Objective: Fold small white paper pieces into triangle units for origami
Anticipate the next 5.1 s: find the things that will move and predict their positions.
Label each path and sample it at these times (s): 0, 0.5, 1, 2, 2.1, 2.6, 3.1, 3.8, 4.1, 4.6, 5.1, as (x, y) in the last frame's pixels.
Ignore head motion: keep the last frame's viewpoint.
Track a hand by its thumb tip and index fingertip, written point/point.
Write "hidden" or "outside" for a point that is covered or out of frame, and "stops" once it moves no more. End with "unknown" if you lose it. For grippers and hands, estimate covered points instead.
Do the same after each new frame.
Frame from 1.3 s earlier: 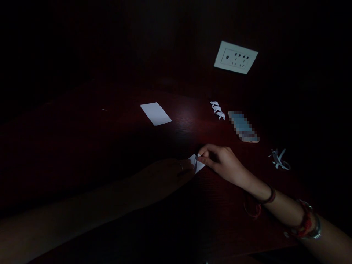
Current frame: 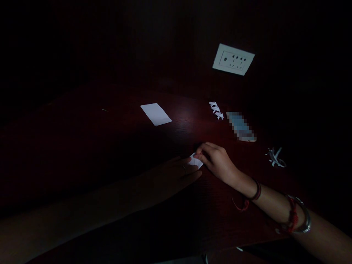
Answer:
small folded white paper: (195, 161) (194, 163) (194, 163) (193, 162) (193, 162) (191, 161) (192, 162) (196, 164) (200, 168) (205, 173) (195, 175)
left hand: (186, 180)/(204, 179) (179, 184)/(199, 177) (177, 181)/(195, 176) (182, 178)/(190, 173) (181, 179)/(189, 174) (179, 179)/(192, 171) (179, 178)/(191, 169) (186, 178)/(194, 172) (187, 179)/(201, 175) (186, 184)/(203, 181) (187, 183)/(194, 171)
right hand: (197, 155)/(197, 158) (208, 173)/(197, 173) (208, 176)/(197, 174) (210, 175)/(200, 174) (210, 174)/(200, 174) (212, 175)/(198, 173) (215, 171)/(205, 170) (208, 160)/(201, 146) (210, 163)/(204, 147) (208, 164)/(203, 147) (209, 176)/(200, 169)

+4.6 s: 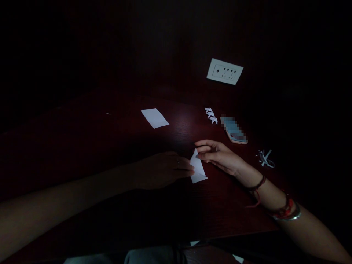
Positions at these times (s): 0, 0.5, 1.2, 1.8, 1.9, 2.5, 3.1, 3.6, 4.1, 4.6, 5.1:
small folded white paper: (197, 167) (188, 169) (187, 171) (189, 172) (189, 172) (186, 170) (189, 162) (189, 162) (189, 165) (186, 167) (186, 163)
left hand: (180, 177)/(195, 175) (181, 177)/(187, 166) (178, 180)/(189, 171) (175, 178)/(188, 171) (175, 177)/(189, 171) (181, 177)/(185, 166) (178, 162)/(185, 158) (179, 160)/(184, 155) (176, 161)/(182, 162) (165, 164)/(176, 174) (177, 175)/(180, 174)
right hand: (200, 159)/(196, 145) (200, 169)/(192, 163) (200, 182)/(190, 176) (201, 170)/(191, 165) (200, 169)/(189, 165) (204, 173)/(199, 166) (203, 160)/(200, 150) (198, 162)/(190, 149) (200, 162)/(192, 148) (207, 165)/(195, 158) (204, 162)/(195, 146)

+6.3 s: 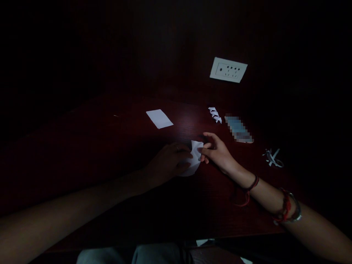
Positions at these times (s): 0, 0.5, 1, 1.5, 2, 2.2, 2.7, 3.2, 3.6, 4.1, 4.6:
small folded white paper: (193, 159) (192, 165) (192, 165) (194, 167) (193, 166) (190, 166) (188, 174) (190, 165) (185, 165) (184, 157) (187, 162)
left hand: (189, 164)/(193, 158) (189, 161)/(193, 141) (189, 155)/(193, 147) (189, 157)/(192, 150) (190, 158)/(192, 152) (187, 158)/(190, 154) (187, 163)/(191, 160) (187, 159)/(189, 152) (186, 156)/(189, 154) (185, 152)/(186, 153) (185, 150)/(183, 154)
right hand: (200, 150)/(202, 135) (199, 154)/(196, 138) (197, 155)/(199, 132) (195, 154)/(194, 135) (199, 155)/(195, 134) (200, 157)/(200, 133) (197, 164)/(195, 138) (197, 157)/(199, 133) (197, 154)/(195, 137) (198, 153)/(199, 132) (196, 156)/(193, 137)

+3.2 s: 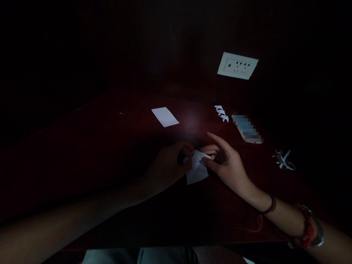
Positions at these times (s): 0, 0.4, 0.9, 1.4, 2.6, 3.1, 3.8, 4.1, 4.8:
small folded white paper: (197, 167) (193, 167) (191, 159) (195, 164) (197, 169) (200, 169) (194, 171) (193, 170) (191, 170)
left hand: (194, 160)/(196, 153) (193, 158)/(197, 156) (193, 154)/(194, 155) (193, 152)/(191, 156) (195, 154)/(194, 151) (197, 160)/(195, 150) (194, 158)/(193, 151) (196, 159)/(194, 150) (196, 157)/(194, 145)
right hand: (204, 159)/(207, 134) (205, 156)/(203, 138) (206, 155)/(208, 134) (205, 159)/(202, 139) (204, 155)/(204, 131) (206, 154)/(202, 137) (201, 158)/(202, 140) (206, 158)/(201, 140) (201, 160)/(202, 135)

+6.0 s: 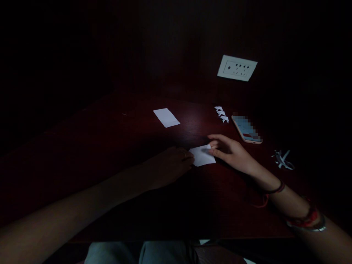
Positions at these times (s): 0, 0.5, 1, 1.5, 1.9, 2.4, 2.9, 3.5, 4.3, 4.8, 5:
small folded white paper: (202, 155) (198, 155) (199, 154) (199, 152) (199, 153) (199, 153) (201, 155) (201, 156) (198, 159) (199, 147) (201, 147)
left hand: (191, 168)/(197, 165) (192, 161)/(193, 165) (190, 159)/(195, 151) (195, 160)/(195, 149) (196, 162)/(195, 152) (197, 161)/(199, 152) (200, 160)/(199, 145) (196, 153)/(197, 145) (191, 158)/(194, 156) (198, 152)/(198, 147) (197, 151)/(201, 148)
right hand: (210, 151)/(208, 137) (205, 148)/(197, 138) (213, 156)/(214, 133) (208, 152)/(212, 130) (207, 153)/(208, 130) (204, 153)/(203, 132) (205, 151)/(202, 138) (204, 152)/(202, 142) (203, 155)/(203, 155) (207, 154)/(203, 144) (208, 154)/(202, 144)

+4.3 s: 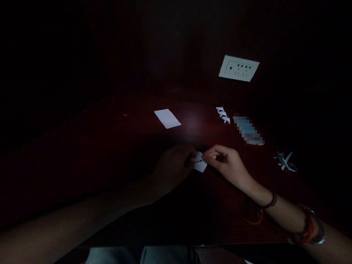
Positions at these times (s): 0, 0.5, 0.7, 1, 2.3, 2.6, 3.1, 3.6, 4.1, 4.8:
small folded white paper: (200, 161) (201, 150) (203, 150) (203, 153) (203, 158) (203, 158) (202, 159) (203, 162) (202, 164) (198, 163)
left hand: (192, 160)/(195, 158) (200, 155)/(200, 150) (199, 154)/(203, 151) (199, 155)/(203, 154) (199, 159)/(203, 155) (198, 157)/(203, 155) (197, 157)/(203, 156) (199, 158)/(202, 155) (198, 169)/(202, 146) (197, 157)/(198, 145)
right hand: (205, 158)/(204, 158) (208, 157)/(205, 147) (210, 157)/(204, 147) (208, 156)/(203, 152) (207, 157)/(201, 157) (207, 157)/(202, 156) (207, 157)/(202, 157) (205, 156)/(202, 158) (207, 157)/(207, 162) (204, 160)/(206, 157)

